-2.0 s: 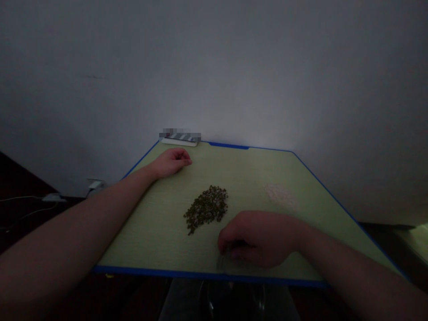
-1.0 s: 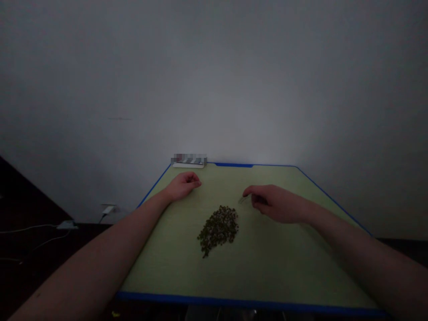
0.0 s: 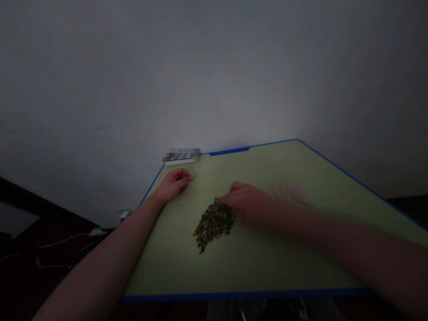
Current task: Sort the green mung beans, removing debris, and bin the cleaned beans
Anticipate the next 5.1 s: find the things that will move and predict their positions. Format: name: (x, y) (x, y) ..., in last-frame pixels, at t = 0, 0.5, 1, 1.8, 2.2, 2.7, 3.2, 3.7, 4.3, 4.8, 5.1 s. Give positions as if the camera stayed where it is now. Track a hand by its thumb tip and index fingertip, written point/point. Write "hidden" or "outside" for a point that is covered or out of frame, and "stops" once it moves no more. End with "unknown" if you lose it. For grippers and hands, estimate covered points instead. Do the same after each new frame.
clear plastic triangle ruler: (240, 208) (237, 228) (242, 213) (252, 215) (260, 218) (277, 227) (267, 227) (266, 224) (264, 218) (271, 204) (264, 200)
right hand: (232, 205)/(220, 209) (241, 222)/(220, 224) (246, 207)/(231, 209) (255, 212)/(243, 212) (266, 216)/(262, 217) (279, 220)/(277, 221) (271, 222)/(262, 223) (271, 219)/(266, 222) (272, 213)/(268, 215) (270, 200)/(269, 200) (268, 198)/(261, 198)

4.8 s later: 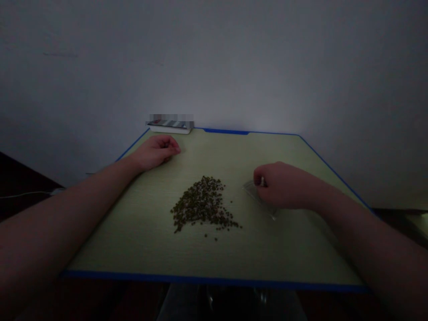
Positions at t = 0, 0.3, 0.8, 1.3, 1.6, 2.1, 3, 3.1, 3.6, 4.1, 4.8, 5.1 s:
clear plastic triangle ruler: (261, 193) (254, 187) (245, 194) (254, 184) (242, 202) (246, 211) (246, 218) (246, 219) (244, 220) (247, 222) (245, 225) (245, 226)
right hand: (262, 188)/(258, 189) (260, 185)/(251, 184) (251, 193)/(245, 193) (260, 182)/(247, 179) (247, 197)/(230, 199) (252, 206)/(239, 211) (252, 211)/(242, 218) (252, 212)/(243, 219) (249, 212)/(242, 218) (254, 214)/(246, 220) (253, 218)/(245, 223) (252, 219)/(246, 225)

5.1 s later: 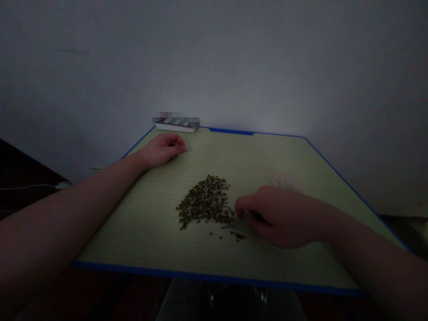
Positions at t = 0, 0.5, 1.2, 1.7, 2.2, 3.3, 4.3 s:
clear plastic triangle ruler: (248, 226) (250, 222) (255, 218) (254, 218) (252, 219) (256, 210) (279, 186)
right hand: (256, 220)/(250, 226) (260, 216)/(252, 221) (261, 212)/(254, 215) (260, 213)/(253, 216) (258, 215)/(249, 218) (260, 205)/(252, 205) (280, 183)/(269, 180)

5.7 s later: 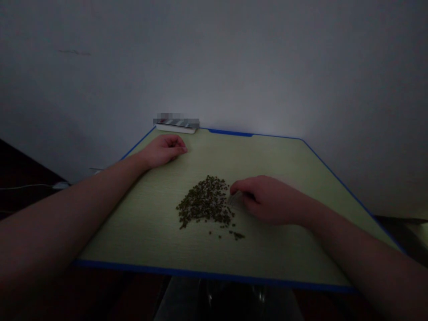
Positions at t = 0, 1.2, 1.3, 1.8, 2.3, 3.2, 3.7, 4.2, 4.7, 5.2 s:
clear plastic triangle ruler: (241, 201) (241, 196) (244, 196) (245, 195) (242, 191) (245, 189) (275, 186) (241, 179) (240, 184) (238, 187)
right hand: (246, 199)/(232, 198) (248, 195)/(238, 193) (250, 195)/(242, 193) (250, 193)/(242, 191) (247, 189)/(239, 185) (246, 182)/(240, 178) (275, 178)/(273, 177) (245, 174)/(235, 170) (244, 179)/(230, 179) (242, 182)/(228, 183)

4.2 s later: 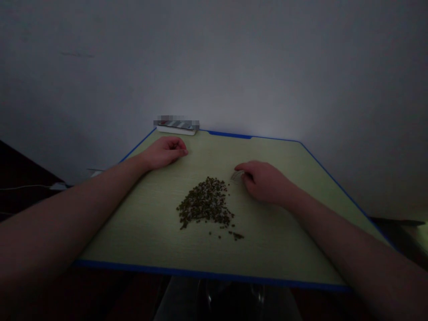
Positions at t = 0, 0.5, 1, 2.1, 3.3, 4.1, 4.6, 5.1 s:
clear plastic triangle ruler: (241, 180) (239, 185) (238, 188) (237, 201) (247, 212) (251, 204) (254, 197) (238, 206)
right hand: (245, 175)/(234, 171) (244, 181)/(230, 180) (241, 183)/(227, 184) (242, 196)/(225, 201) (251, 207)/(239, 211) (253, 198)/(244, 199) (258, 192)/(246, 194) (246, 199)/(226, 205)

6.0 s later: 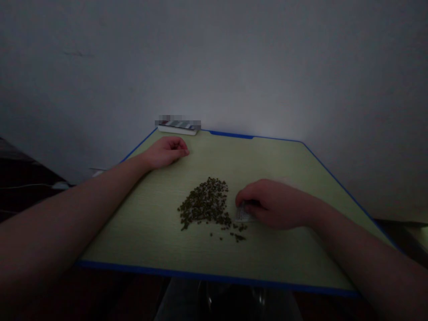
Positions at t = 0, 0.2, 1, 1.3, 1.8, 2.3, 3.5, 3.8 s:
clear plastic triangle ruler: (246, 213) (249, 214) (250, 217) (253, 216) (257, 225) (253, 222) (251, 218) (248, 216)
right hand: (251, 208)/(239, 213) (254, 209)/(243, 214) (253, 212)/(245, 216) (254, 209)/(249, 213) (258, 216)/(252, 219) (255, 213)/(249, 217) (254, 211)/(248, 215) (249, 208)/(242, 211)

